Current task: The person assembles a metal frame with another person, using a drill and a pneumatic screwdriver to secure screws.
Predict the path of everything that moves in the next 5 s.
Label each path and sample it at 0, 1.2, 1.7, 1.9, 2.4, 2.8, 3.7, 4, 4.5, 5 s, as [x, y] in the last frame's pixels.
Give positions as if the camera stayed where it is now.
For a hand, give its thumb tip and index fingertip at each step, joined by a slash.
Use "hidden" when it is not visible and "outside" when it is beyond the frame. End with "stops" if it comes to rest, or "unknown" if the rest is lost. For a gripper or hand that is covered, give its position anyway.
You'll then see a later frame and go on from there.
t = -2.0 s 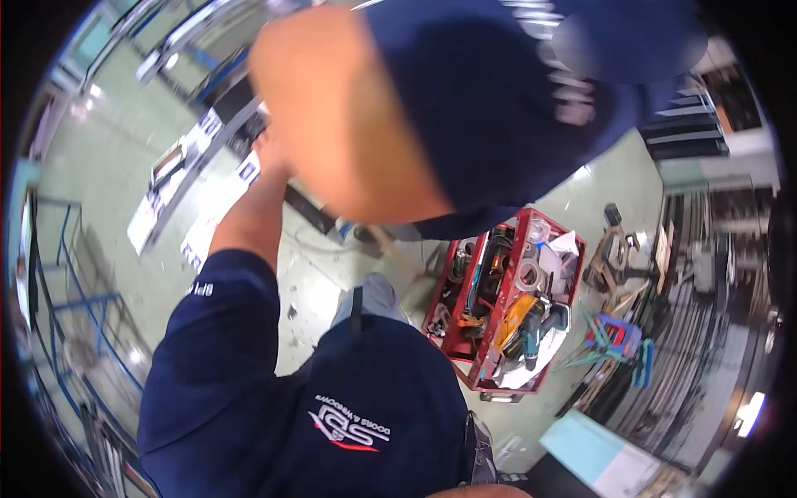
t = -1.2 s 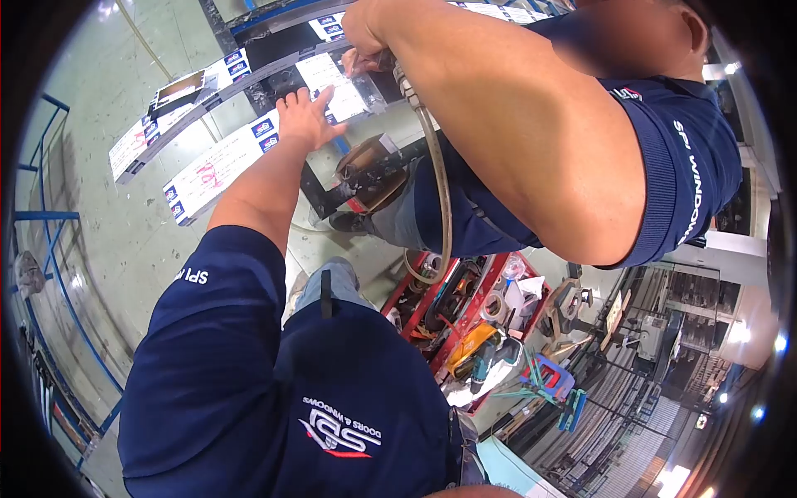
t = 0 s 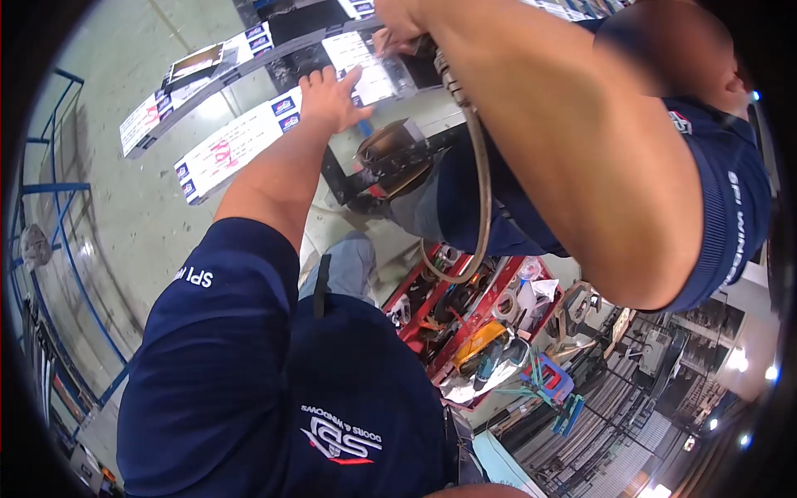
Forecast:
right hand: [394, 51]/[394, 41] [408, 37]/[398, 34] [398, 41]/[397, 30] [400, 42]/[399, 31] [401, 42]/[395, 34] [402, 41]/[405, 42] [404, 43]/[396, 39] [404, 43]/[397, 43] [403, 36]/[401, 36] [413, 40]/[408, 42]

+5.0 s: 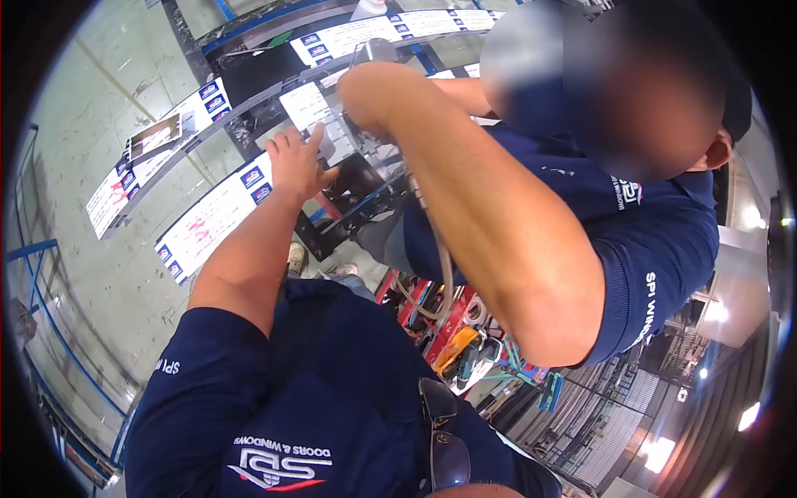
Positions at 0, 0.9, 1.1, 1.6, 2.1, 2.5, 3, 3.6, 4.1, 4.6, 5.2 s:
right hand: [378, 114]/[372, 114] [369, 116]/[361, 110] [366, 115]/[358, 110] [389, 151]/[370, 118] [449, 219]/[401, 178] [441, 215]/[400, 168] [444, 200]/[411, 158] [463, 168]/[462, 147] [386, 125]/[388, 115] [384, 122]/[380, 115] [380, 116]/[370, 108]

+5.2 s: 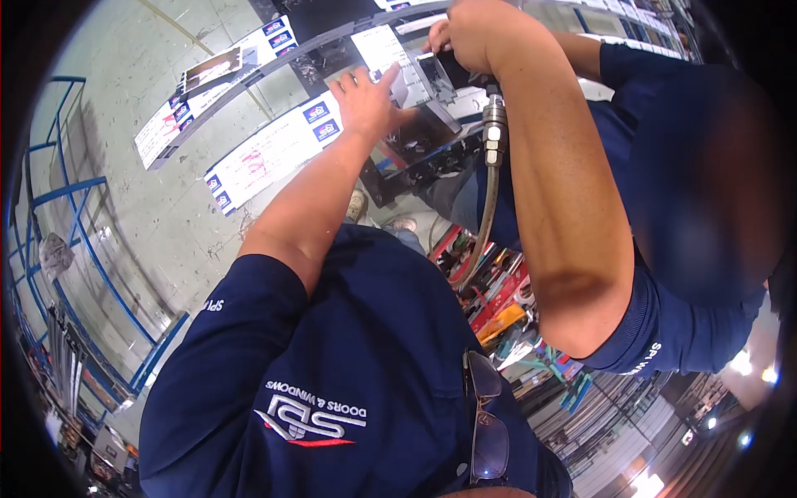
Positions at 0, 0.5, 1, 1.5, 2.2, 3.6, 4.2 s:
right hand: [464, 60]/[452, 51] [455, 44]/[453, 41] [461, 45]/[457, 40] [454, 368]/[457, 351] [467, 352]/[469, 359] [492, 342]/[489, 350] [502, 342]/[488, 340]

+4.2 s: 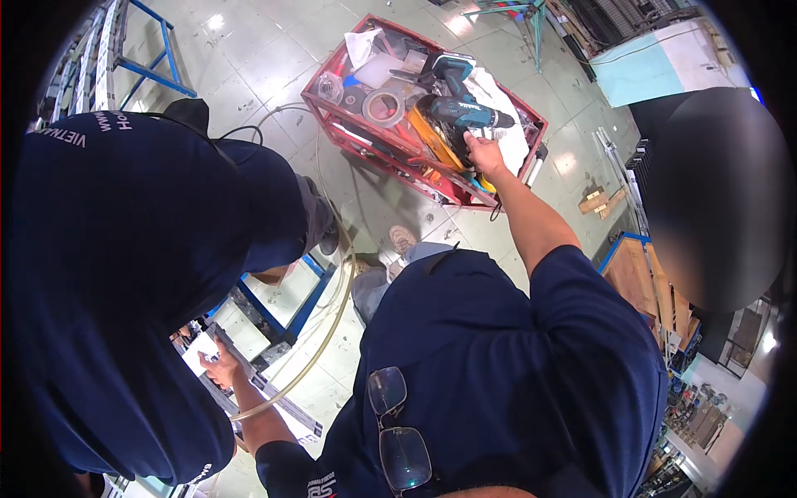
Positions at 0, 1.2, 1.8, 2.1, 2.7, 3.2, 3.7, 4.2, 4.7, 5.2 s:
metal hammer: hidden hidden [264, 373] [220, 341] [209, 354] [210, 350] [207, 353] [207, 347] [260, 330] [288, 335]
right hand: [464, 133]/[465, 150] [453, 270]/[451, 261] [290, 384]/[281, 376] [242, 346]/[237, 338] [193, 352]/[186, 346] [221, 348]/[213, 343] [217, 351]/[212, 346] [216, 344]/[212, 339] [279, 336]/[274, 328] [306, 342]/[301, 332]

